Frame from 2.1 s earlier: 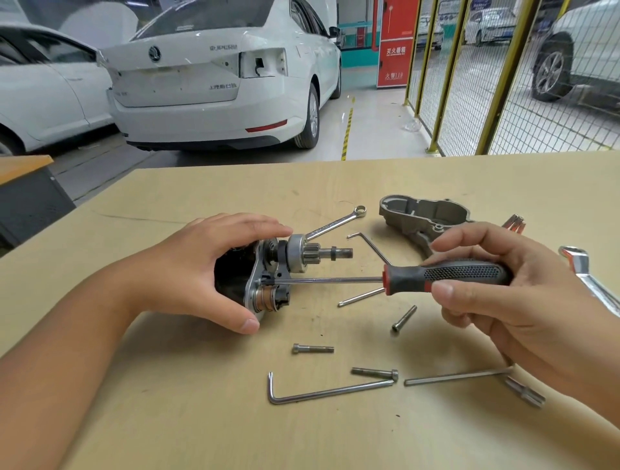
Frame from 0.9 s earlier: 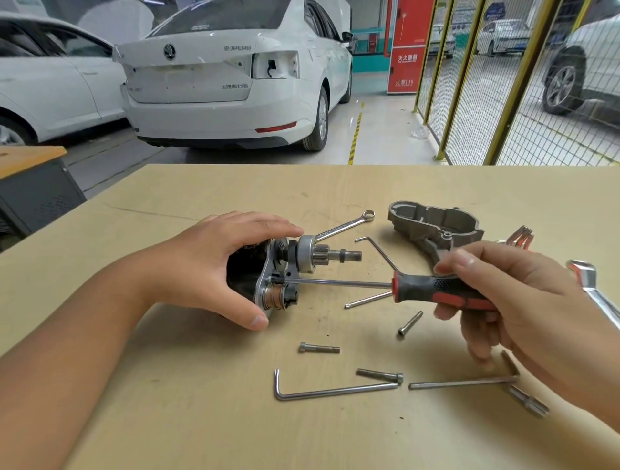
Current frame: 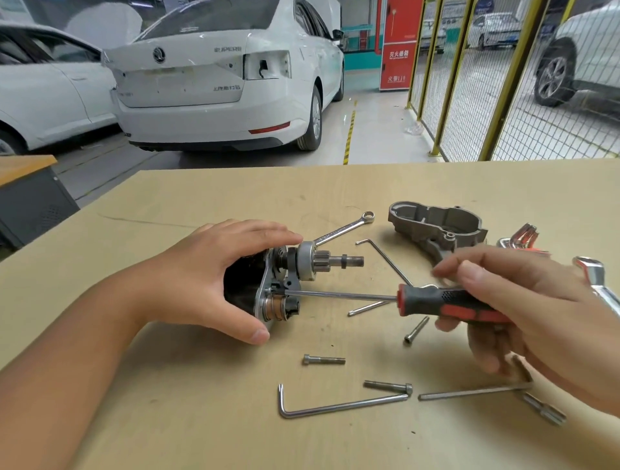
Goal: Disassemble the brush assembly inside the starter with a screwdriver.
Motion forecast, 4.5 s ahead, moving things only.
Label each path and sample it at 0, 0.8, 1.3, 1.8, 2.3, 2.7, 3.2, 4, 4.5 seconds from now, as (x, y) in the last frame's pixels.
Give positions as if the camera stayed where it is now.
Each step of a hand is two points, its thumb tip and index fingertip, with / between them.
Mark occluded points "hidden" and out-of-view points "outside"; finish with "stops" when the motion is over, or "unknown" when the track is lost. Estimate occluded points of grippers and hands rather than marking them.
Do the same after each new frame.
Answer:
right hand: (482, 276)/(437, 272) (465, 314)/(437, 279) (472, 321)/(433, 282) (450, 276)/(429, 283) (460, 275)/(436, 289) (465, 303)/(438, 276) (471, 272)/(434, 287) (466, 319)/(451, 272) (453, 319)/(444, 274)

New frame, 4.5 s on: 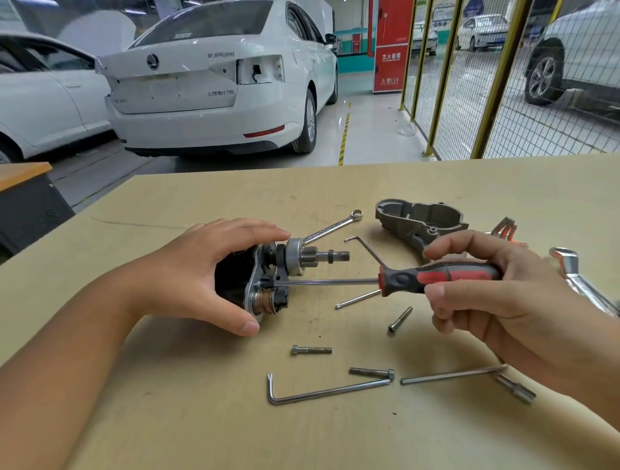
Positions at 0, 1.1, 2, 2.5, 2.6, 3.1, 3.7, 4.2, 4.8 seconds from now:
red and black screwdriver: (386, 281) (385, 306) (386, 298) (386, 297) (387, 298) (385, 284) stops
left hand: (251, 334)/(291, 240) (252, 333)/(291, 239) (253, 331)/(292, 232) (315, 280)/(318, 288) (319, 282)/(318, 291) (315, 284)/(313, 288) (310, 284)/(312, 290) (318, 288)/(308, 276) (238, 221)/(244, 233)
right hand: (427, 304)/(421, 263) (419, 299)/(407, 313) (402, 323)/(411, 308) (414, 315)/(419, 301) (412, 320)/(420, 301) (409, 312)/(423, 273) (434, 266)/(427, 275) (438, 261)/(430, 275) (428, 297)/(414, 263)

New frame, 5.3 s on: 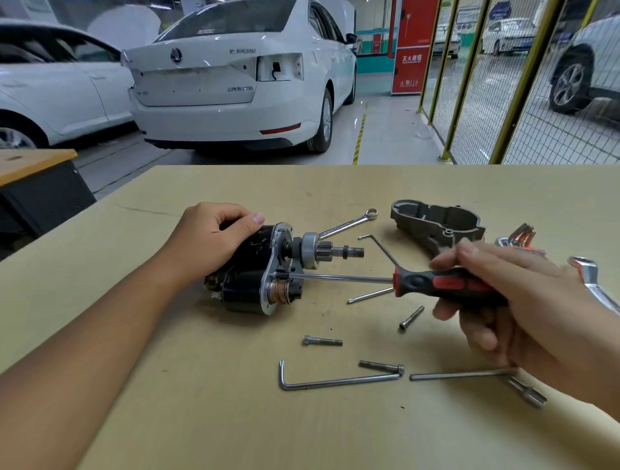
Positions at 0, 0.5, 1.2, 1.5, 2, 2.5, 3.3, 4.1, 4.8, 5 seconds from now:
red and black screwdriver: (399, 281) (399, 283) (397, 285) (397, 293) (397, 291) (399, 284) (399, 281) (405, 282) (401, 288) (403, 281)
left hand: (259, 214)/(261, 231) (258, 213)/(261, 230) (258, 213)/(262, 232) (259, 212)/(260, 234) (259, 212)/(260, 235) (259, 213)/(259, 237) (259, 212)/(259, 235) (258, 214)/(258, 233) (259, 215)/(246, 238) (259, 214)/(245, 238)
right hand: (458, 251)/(434, 267) (454, 314)/(432, 264) (454, 276)/(432, 273) (439, 273)/(419, 276) (446, 288)/(429, 273) (444, 301)/(443, 268) (453, 307)/(439, 260) (450, 291)/(440, 271) (449, 259)/(432, 273) (453, 289)/(441, 263)

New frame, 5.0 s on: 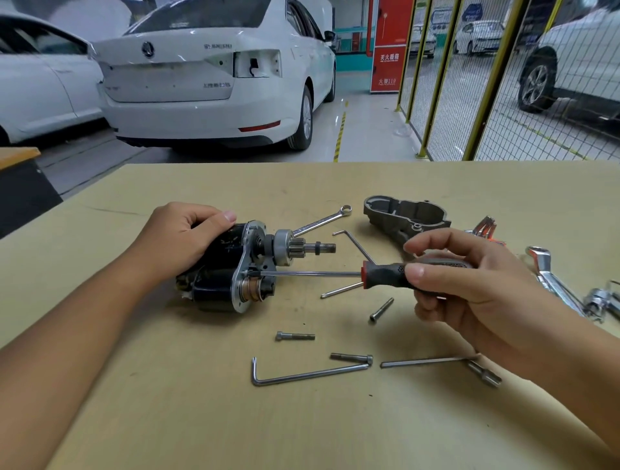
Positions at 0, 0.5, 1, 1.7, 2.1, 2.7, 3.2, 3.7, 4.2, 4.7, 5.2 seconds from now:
left hand: (230, 212)/(218, 237) (231, 212)/(223, 238) (232, 211)/(232, 234) (230, 210)/(226, 236) (231, 210)/(228, 237) (230, 210)/(224, 239) (230, 210)/(226, 237) (230, 210)/(227, 236) (229, 210)/(231, 233) (231, 211)/(234, 235) (230, 211)/(226, 237)
right hand: (413, 280)/(404, 256) (404, 291)/(396, 254) (407, 257)/(394, 263) (402, 311)/(400, 259) (407, 284)/(405, 259) (404, 268)/(394, 267) (405, 262)/(394, 276) (417, 250)/(402, 264) (409, 267)/(403, 263) (412, 284)/(402, 255) (407, 287)/(398, 261)

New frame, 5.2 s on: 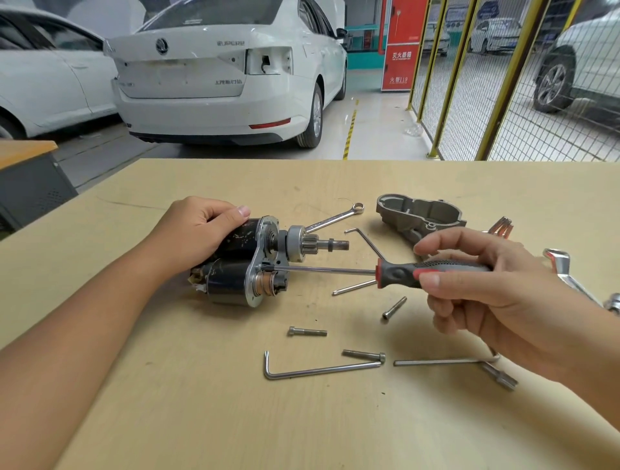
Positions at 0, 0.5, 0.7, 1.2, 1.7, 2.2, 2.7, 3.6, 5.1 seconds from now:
left hand: (245, 206)/(239, 232) (246, 207)/(242, 234) (246, 205)/(233, 235) (246, 205)/(240, 233) (245, 206)/(242, 230) (246, 206)/(243, 231) (246, 206)/(241, 235) (251, 204)/(250, 229) (251, 204)/(253, 229)
right hand: (425, 286)/(415, 260) (423, 271)/(410, 267) (426, 275)/(415, 265) (425, 296)/(415, 260) (428, 290)/(419, 255) (423, 290)/(413, 260) (424, 264)/(409, 269) (424, 261)/(415, 266) (435, 249)/(415, 262)

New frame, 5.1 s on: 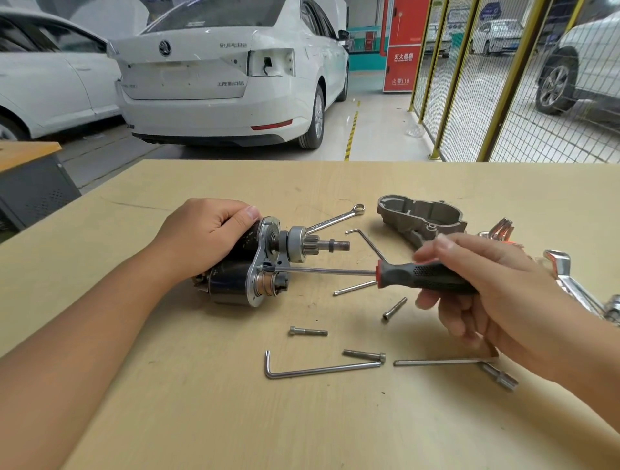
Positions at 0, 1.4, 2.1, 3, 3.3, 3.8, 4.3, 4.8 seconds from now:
right hand: (434, 250)/(415, 263) (430, 258)/(414, 263) (427, 270)/(423, 252) (436, 259)/(422, 238) (453, 230)/(424, 222) (449, 235)/(421, 235) (453, 228)/(425, 258) (424, 264)/(420, 261)

